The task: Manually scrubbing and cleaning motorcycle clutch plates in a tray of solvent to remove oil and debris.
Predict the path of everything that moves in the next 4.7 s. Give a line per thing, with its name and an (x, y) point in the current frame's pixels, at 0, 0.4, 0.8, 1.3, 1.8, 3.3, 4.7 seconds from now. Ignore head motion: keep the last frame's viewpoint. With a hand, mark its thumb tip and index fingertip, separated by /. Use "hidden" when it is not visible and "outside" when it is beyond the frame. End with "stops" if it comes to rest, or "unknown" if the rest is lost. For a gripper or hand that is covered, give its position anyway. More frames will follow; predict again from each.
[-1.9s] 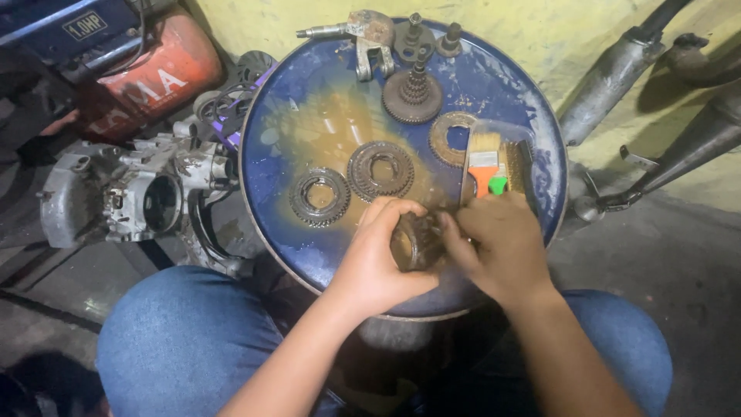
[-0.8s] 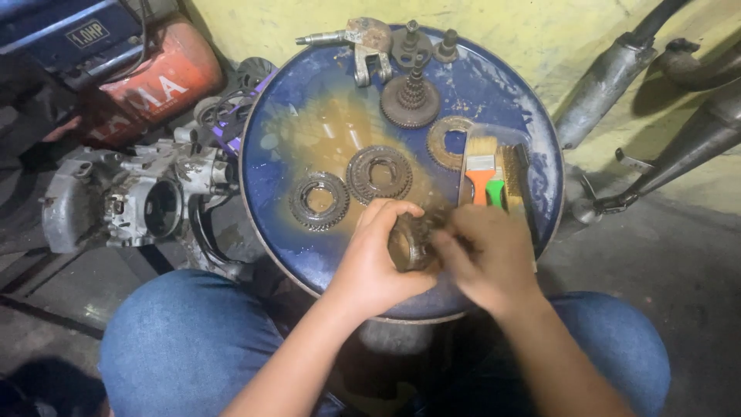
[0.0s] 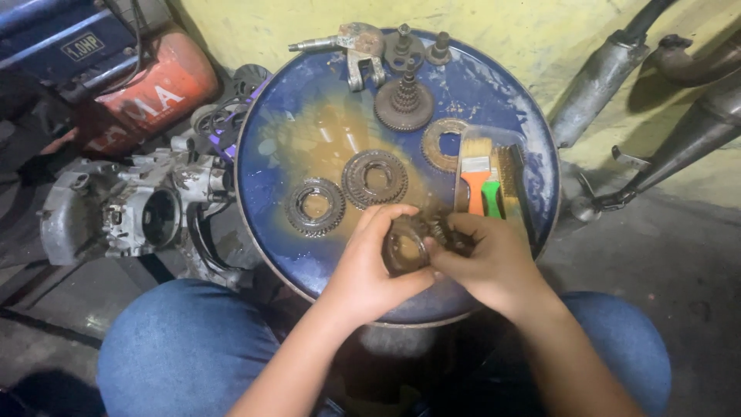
dark toothed ring gear: (408, 247) (427, 261) (389, 215) (392, 223) (396, 224) (394, 229) (372, 205)
small black scrubbing brush: (450, 236) (471, 222) (441, 194) (401, 226) (416, 211) (415, 218) (402, 227)
left hand: (432, 274)/(415, 212) (394, 246)/(410, 227) (359, 212)/(368, 194) (372, 225)/(381, 202) (371, 227)/(380, 201) (368, 227)/(382, 204) (336, 207)/(342, 186)
right hand: (433, 250)/(446, 258) (441, 226)/(447, 241) (452, 206)/(452, 187) (404, 234)/(398, 220) (421, 223)/(427, 230) (418, 229)/(429, 233) (405, 233)/(413, 240)

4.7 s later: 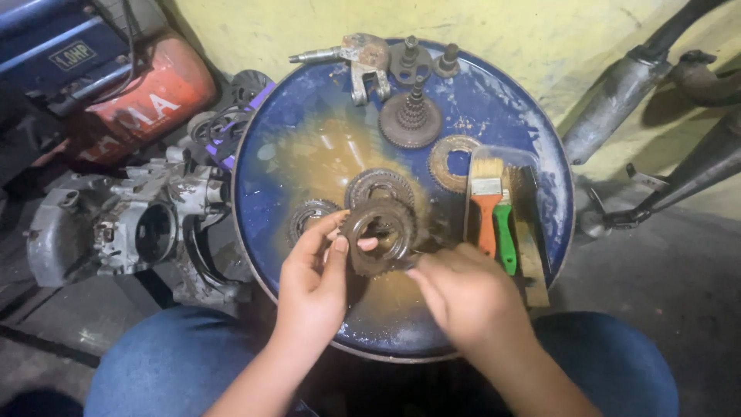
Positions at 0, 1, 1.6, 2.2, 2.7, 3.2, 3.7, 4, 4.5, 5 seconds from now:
dark toothed ring gear: (379, 237) (388, 248) (389, 250) (386, 248) (388, 247) (389, 250) (394, 253) (390, 250) (412, 274) (408, 272)
small black scrubbing brush: (411, 262) (425, 260) (439, 241) (432, 253) (437, 243) (440, 264) (437, 244) (433, 247) (436, 252) (429, 253)
left hand: (340, 240)/(347, 216) (355, 246)/(363, 220) (354, 246)/(368, 223) (353, 244)/(363, 221) (353, 243)/(361, 220) (354, 245)/(366, 224) (360, 248)/(372, 227) (356, 247)/(366, 224) (383, 264)/(395, 244) (380, 264)/(394, 243)
right hand: (414, 269)/(423, 275) (430, 274)/(432, 264) (451, 263)/(446, 246) (440, 265)/(443, 261) (451, 262)/(448, 246) (439, 271)/(456, 280) (447, 259)/(466, 271) (443, 262)/(462, 274) (449, 266)/(451, 261) (440, 264)/(444, 255)

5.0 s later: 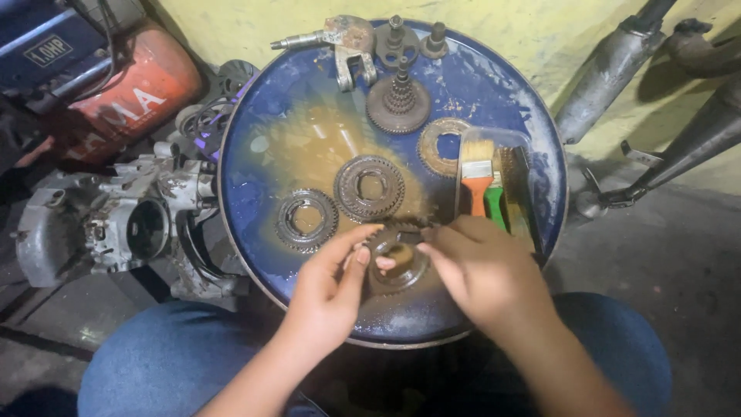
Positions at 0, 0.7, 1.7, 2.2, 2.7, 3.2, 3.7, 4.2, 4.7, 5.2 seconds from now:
dark toothed ring gear: (395, 259) (378, 242) (393, 252) (384, 245) (375, 239) (377, 241) (370, 237) (392, 243) (400, 262) (392, 266)
small black scrubbing brush: (417, 239) (420, 228) (417, 226) (416, 226) (417, 230) (417, 228) (427, 229) (440, 220) (442, 238) (416, 238)
left hand: (366, 252)/(381, 231) (340, 238)/(354, 215) (359, 243)/(372, 221) (350, 238)/(363, 215) (337, 231)/(351, 210) (332, 233)/(347, 210) (328, 227)/(340, 206) (349, 240)/(359, 226) (384, 267)/(394, 278) (376, 257)/(387, 253)
right hand: (427, 250)/(433, 240) (430, 242)/(435, 241) (428, 239)/(426, 228) (427, 243)/(425, 233) (426, 247)/(427, 242) (426, 241)/(427, 237) (429, 239)/(432, 222) (423, 237)/(419, 226) (423, 256)/(436, 261) (417, 254)/(420, 240)

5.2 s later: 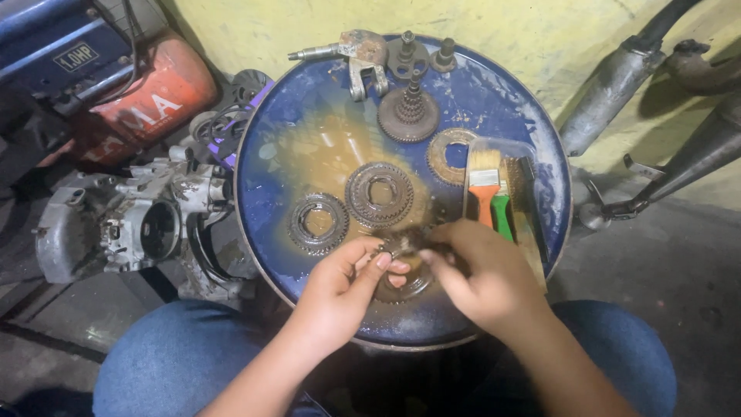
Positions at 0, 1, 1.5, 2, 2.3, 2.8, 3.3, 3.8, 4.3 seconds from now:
dark toothed ring gear: (402, 268) (401, 262) (387, 250) (392, 251) (389, 249) (392, 251) (398, 262) (402, 269) (402, 267)
small black scrubbing brush: (425, 241) (419, 239) (422, 234) (424, 234) (421, 232) (423, 231) (419, 235) (413, 244) (410, 247)
left hand: (387, 258)/(397, 255) (379, 254)/(388, 243) (362, 239)/(374, 235) (360, 242)/(376, 235) (363, 240)/(375, 238) (368, 240)/(382, 243) (378, 248)/(389, 245) (385, 255)/(398, 254) (386, 253)/(400, 256)
right hand: (427, 256)/(429, 243) (430, 252)/(447, 255) (431, 245)/(447, 251) (428, 241)/(438, 239) (428, 245)/(433, 231) (429, 242)/(434, 228) (427, 244)/(433, 231) (421, 253)/(424, 238) (418, 255)/(424, 245)

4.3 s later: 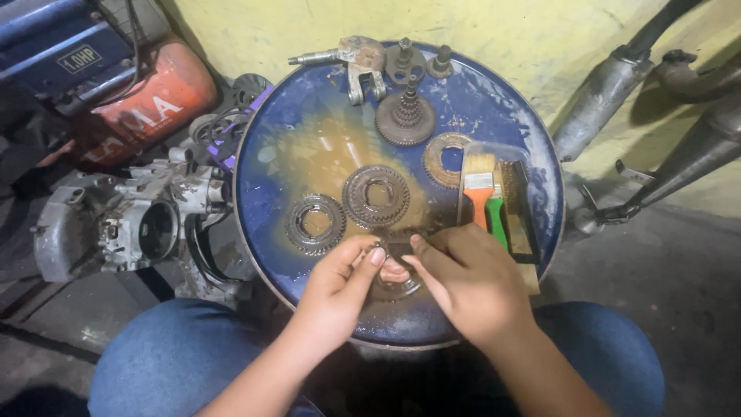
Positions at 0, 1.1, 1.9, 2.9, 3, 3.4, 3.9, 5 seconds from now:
dark toothed ring gear: (396, 268) (383, 253) (384, 252) (380, 250) (389, 261) (381, 252) (389, 260) (399, 270)
small black scrubbing brush: (404, 248) (417, 238) (417, 238) (415, 236) (411, 240) (415, 237) (413, 238) (404, 249)
left hand: (380, 254)/(394, 256) (363, 240)/(374, 239) (362, 239)/(374, 237) (353, 238)/(371, 231) (371, 248)/(383, 246) (357, 237)/(371, 238) (368, 244)/(383, 249) (383, 254)/(398, 257)
right hand: (412, 256)/(418, 246) (424, 248)/(428, 238) (424, 249)/(431, 239) (421, 237)/(423, 234) (419, 248)/(425, 244) (422, 250)/(427, 234) (421, 250)/(425, 237) (415, 256)/(439, 264)

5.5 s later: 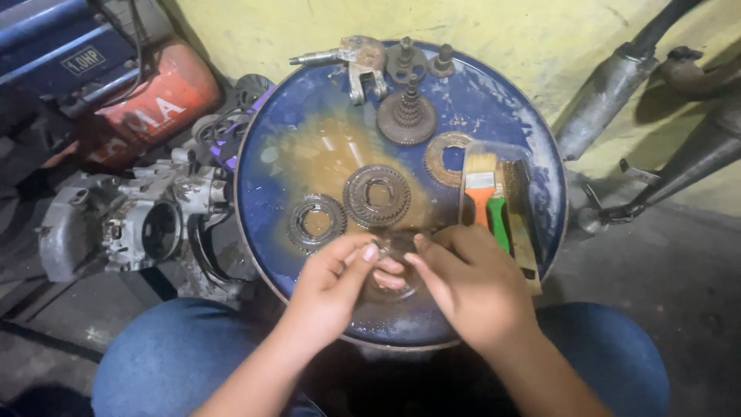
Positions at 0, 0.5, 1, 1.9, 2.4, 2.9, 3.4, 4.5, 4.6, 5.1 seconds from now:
dark toothed ring gear: (394, 268) (388, 258) (386, 256) (388, 259) (389, 260) (394, 268) (394, 274) (385, 259) (389, 265) (379, 249)
small black scrubbing brush: (408, 246) (414, 239) (417, 240) (417, 241) (418, 240) (407, 248) (402, 252) (419, 241) (409, 246) (429, 231)
left hand: (375, 250)/(391, 251) (365, 242)/(380, 245) (363, 242)/(376, 243) (368, 244)/(386, 255) (370, 242)/(384, 257) (380, 252)/(396, 258) (382, 256)/(395, 261) (368, 244)/(381, 252) (377, 252)/(393, 257) (349, 233)/(364, 231)
right hand: (418, 256)/(425, 248) (423, 250)/(430, 239) (425, 251)/(431, 239) (425, 252)/(435, 246) (427, 251)/(438, 248) (416, 257)/(432, 260) (413, 264)/(425, 252) (426, 253)/(439, 251) (416, 259)/(427, 251) (423, 247)/(435, 234)

